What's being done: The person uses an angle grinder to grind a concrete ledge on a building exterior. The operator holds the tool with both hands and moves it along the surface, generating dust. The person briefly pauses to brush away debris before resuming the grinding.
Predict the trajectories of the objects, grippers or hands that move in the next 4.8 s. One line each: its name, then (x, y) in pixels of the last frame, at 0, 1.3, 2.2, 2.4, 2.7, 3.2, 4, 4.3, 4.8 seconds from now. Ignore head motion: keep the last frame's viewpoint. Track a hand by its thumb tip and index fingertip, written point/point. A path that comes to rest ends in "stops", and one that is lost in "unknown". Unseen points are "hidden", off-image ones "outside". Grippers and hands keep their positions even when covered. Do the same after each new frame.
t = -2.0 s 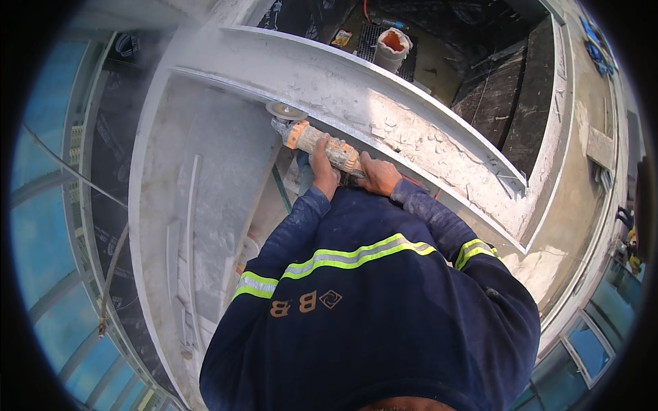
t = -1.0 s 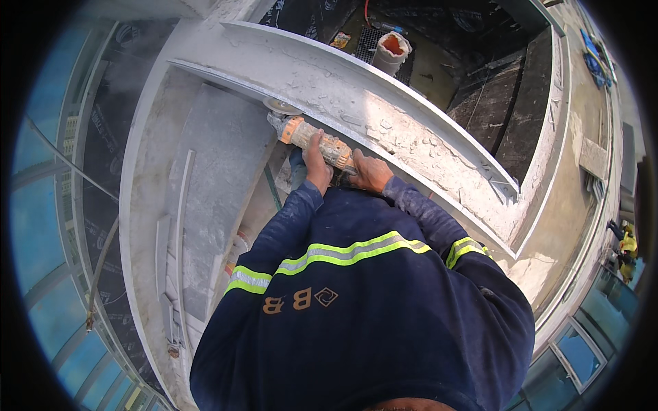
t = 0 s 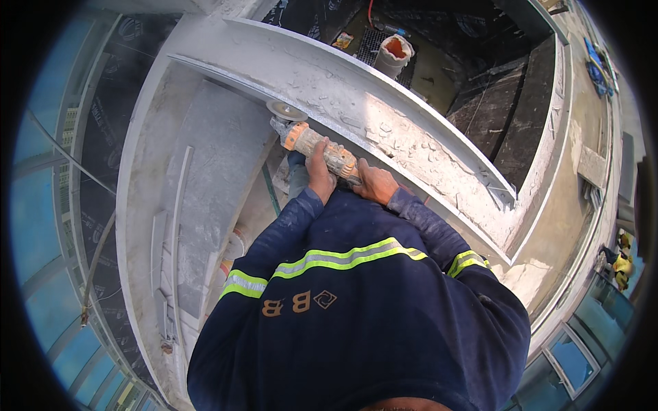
orange angle grinder: (313, 144) (309, 141) (313, 144) (312, 146) (282, 147) (269, 155) (265, 158) (262, 159) (270, 169)
left hand: (324, 140)/(325, 141) (321, 138)/(323, 138) (325, 141)/(327, 142) (322, 143)/(324, 144) (288, 142)/(295, 140) (268, 148)/(281, 145) (255, 148)/(268, 143) (253, 152)/(271, 147) (264, 165)/(278, 160)
right hand: (355, 187)/(363, 169) (352, 183)/(360, 166) (356, 189)/(365, 172) (354, 191)/(363, 174) (329, 189)/(342, 167) (392, 183)/(397, 168) (390, 177)/(395, 173) (390, 176)/(394, 170) (397, 182)/(401, 172)

